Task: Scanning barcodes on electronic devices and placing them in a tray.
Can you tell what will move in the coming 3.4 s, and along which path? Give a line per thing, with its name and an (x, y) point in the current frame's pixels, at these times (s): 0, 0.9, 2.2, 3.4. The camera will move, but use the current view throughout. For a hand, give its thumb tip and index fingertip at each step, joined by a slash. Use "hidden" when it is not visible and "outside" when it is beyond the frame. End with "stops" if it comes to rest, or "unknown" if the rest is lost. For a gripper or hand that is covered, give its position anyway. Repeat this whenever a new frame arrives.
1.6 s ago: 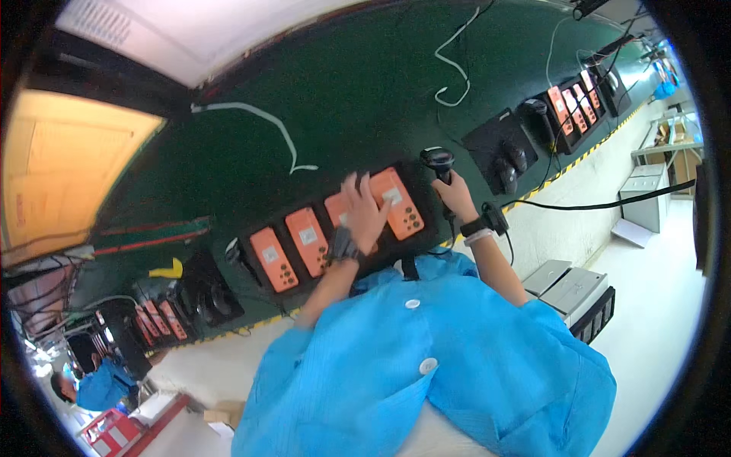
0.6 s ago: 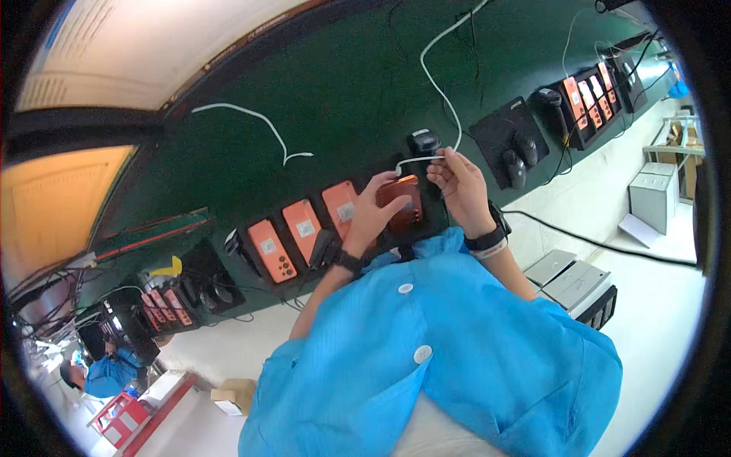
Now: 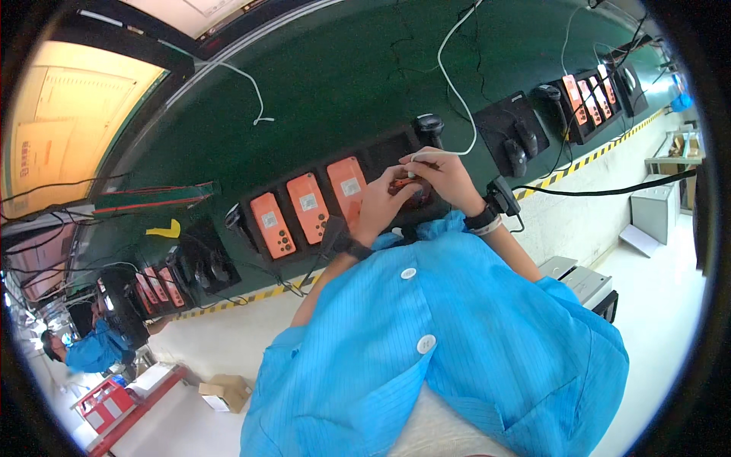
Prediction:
orange smartphone: (409, 189) (398, 168) stops
black barcode scanner: (235, 217) (235, 217) (254, 237) (259, 204)
white charging cable: (455, 91) (440, 71) (432, 63) (432, 63)
white charging cable: (246, 77) (246, 77) (240, 132) (271, 131)
left hand: (412, 181)/(409, 173) (305, 204)/(303, 198) (268, 248)/(271, 247) (273, 213)/(264, 213)
right hand: (412, 168)/(406, 163) (394, 155)/(390, 133) (290, 206)/(290, 180) (294, 229)/(296, 207)

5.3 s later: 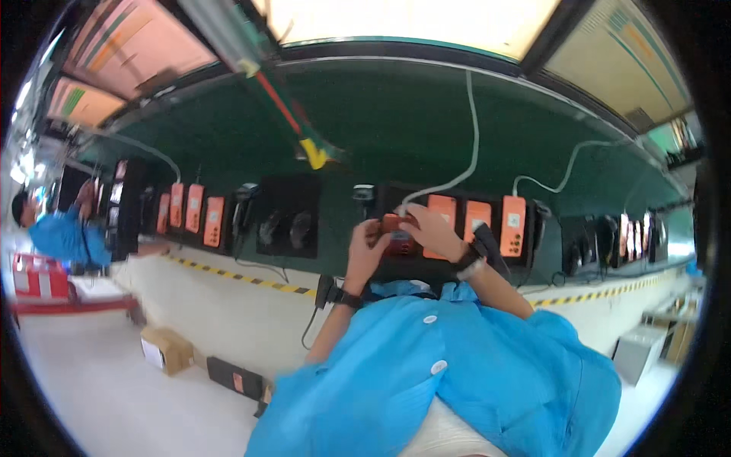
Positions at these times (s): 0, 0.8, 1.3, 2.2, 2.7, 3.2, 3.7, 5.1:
orange smartphone: (397, 234) (411, 209) stops
white charging cable: (474, 154) (470, 125) stops
left hand: (386, 236)/(375, 221) (489, 306)/(487, 300) (566, 327)/(565, 323) (616, 279)/(615, 274) (620, 281)/(616, 278) (633, 241)/(631, 239) (630, 243)/(630, 222) (627, 237)/(628, 217)
right hand: (404, 224)/(405, 216) (512, 319)/(508, 310) (566, 335)/(562, 328) (622, 292)/(618, 289) (637, 218)/(640, 215) (641, 222)/(639, 222) (644, 229)/(646, 230) (640, 254)/(642, 249)

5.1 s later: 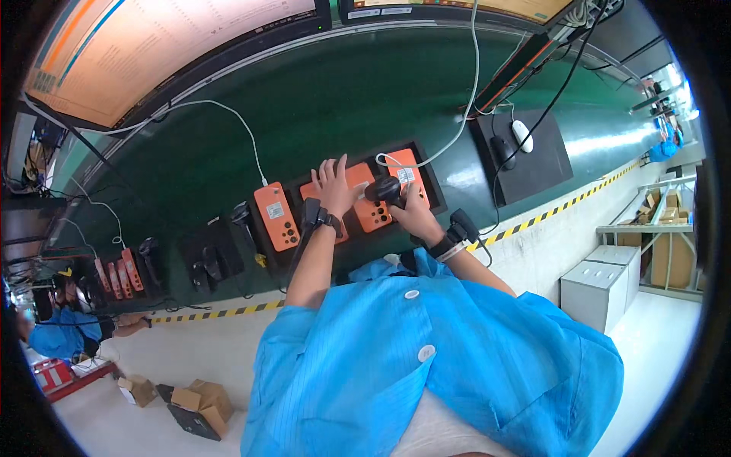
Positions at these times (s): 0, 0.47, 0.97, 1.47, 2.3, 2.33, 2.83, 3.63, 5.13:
white charging cable: (471, 103) (471, 103) (471, 103) (471, 103) (444, 94) (441, 94) (462, 132) (405, 79) (405, 79)
white charging cable: (211, 103) (211, 103) (211, 103) (211, 103) (211, 103) (211, 103) (211, 103) (211, 103) (208, 134)
black barcode scanner: (384, 190) (382, 185) (376, 187) (433, 151) stops
black and yellow barcode scanner: (241, 214) (241, 214) (241, 214) (241, 214) (241, 214) (241, 214) (241, 214) (241, 214) (293, 248)
orange smartphone: (365, 199) (365, 199) (365, 199) (365, 199) (374, 206) (374, 209) (377, 207) (359, 175) (359, 175)
left hand: (365, 184)/(344, 155) (357, 186)/(342, 153) (359, 188)/(344, 159) (363, 201)/(341, 181) (369, 203)/(364, 187) (370, 202)/(365, 188) (379, 201)/(377, 191) (303, 258)/(305, 254) (307, 264)/(301, 258)
right hand: (391, 207)/(406, 193) (385, 203)/(398, 190) (380, 206)/(395, 192) (430, 168)/(445, 161) (381, 175)/(379, 170) (379, 176)/(377, 172) (381, 187)/(378, 181) (312, 181)/(311, 164) (328, 205)/(332, 183)

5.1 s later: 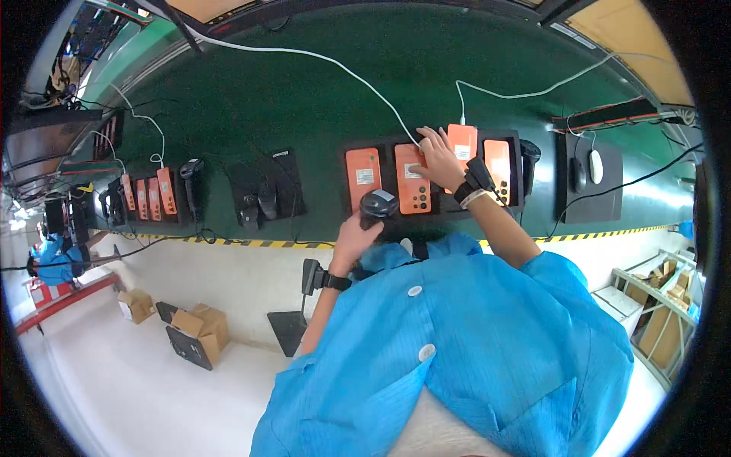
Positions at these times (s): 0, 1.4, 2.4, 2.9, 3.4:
white charging cable: (326, 59) (332, 50) (335, 52) (383, 31) (392, 37)
black and yellow barcode scanner: (378, 206) (320, 149) (321, 160) stops
orange smartphone: (412, 178) (412, 178) (421, 187) (418, 193) (417, 197)
left hand: (379, 223)/(371, 214) (332, 157)/(315, 157) (426, 180)/(421, 164) (427, 185)/(421, 167) (426, 187)/(419, 176)
right hand: (413, 168)/(424, 147) (414, 188)/(425, 174) (446, 163)/(446, 159) (425, 175)/(425, 170) (428, 179)/(427, 176)

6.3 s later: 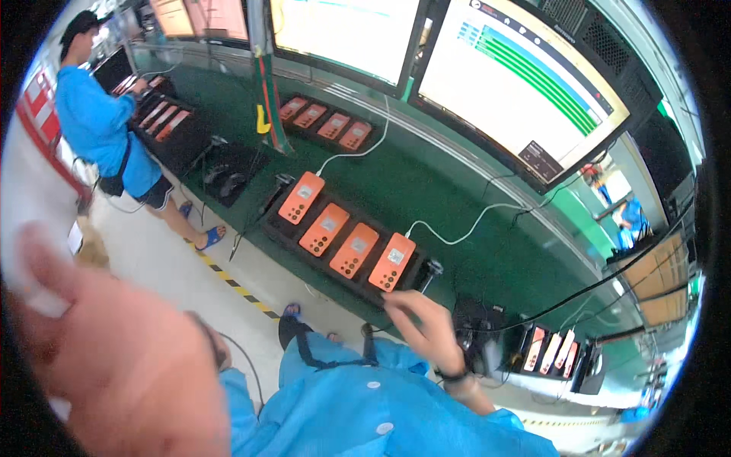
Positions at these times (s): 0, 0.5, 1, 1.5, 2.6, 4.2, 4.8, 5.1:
black barcode scanner: (432, 270) (432, 270) (432, 270) (435, 283) (368, 263) (438, 268) stops
white charging cable: (474, 225) (483, 227) (476, 208) (472, 204) (472, 204) (473, 228) (451, 214) (453, 217)
right hand: (406, 317)/(403, 308) (418, 239)/(420, 243) (413, 248)/(416, 253) (424, 295)/(436, 302) (353, 279)/(372, 281) (403, 258)/(403, 260) (376, 241)/(374, 244) (371, 244)/(370, 245)

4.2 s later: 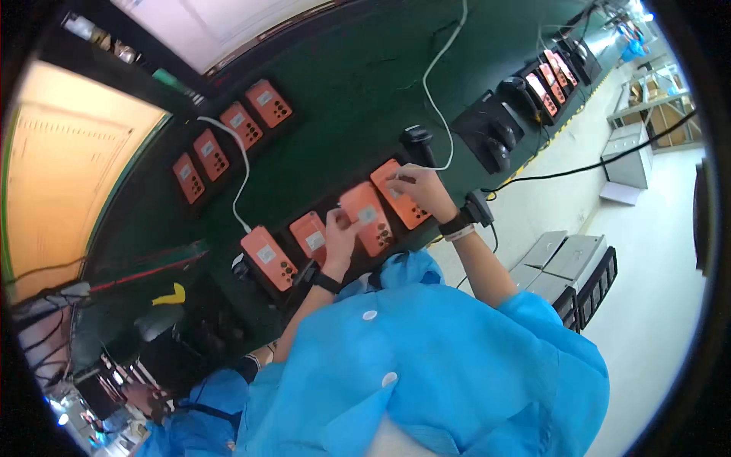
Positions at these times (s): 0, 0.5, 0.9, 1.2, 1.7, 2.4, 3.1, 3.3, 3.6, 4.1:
orange smartphone: (270, 258) (270, 258) (270, 258) (270, 258) (270, 261) (272, 276) stops
orange smartphone: (368, 217) (370, 233) (371, 236) (364, 228) (340, 202) stops
black barcode scanner: (241, 266) (241, 266) (241, 266) (241, 266) (241, 266) (246, 268) (296, 265) (307, 261) (317, 253) (303, 254)
white charging cable: (431, 97) (413, 126) (414, 122) (400, 109) (387, 91) stops
white charging cable: (246, 166) (246, 166) (246, 166) (246, 166) (241, 182) (236, 188) (261, 152) (283, 153) (284, 151) (277, 152)
left hand: (360, 221)/(349, 209) (374, 229)/(370, 214) (376, 230)/(374, 217) (349, 229)/(338, 211) (286, 247)/(242, 244) (261, 271)/(257, 273) (315, 272)/(311, 274) (325, 265)/(308, 251) (330, 262)/(325, 263) (318, 258)/(318, 262)
right hand: (394, 181)/(394, 179) (369, 213)/(368, 214) (369, 220)/(367, 218) (358, 211)/(351, 203) (256, 225)/(259, 206) (251, 238)/(259, 239) (313, 234)/(309, 210) (321, 233)/(310, 209) (323, 222)/(315, 206) (321, 226)/(314, 207)

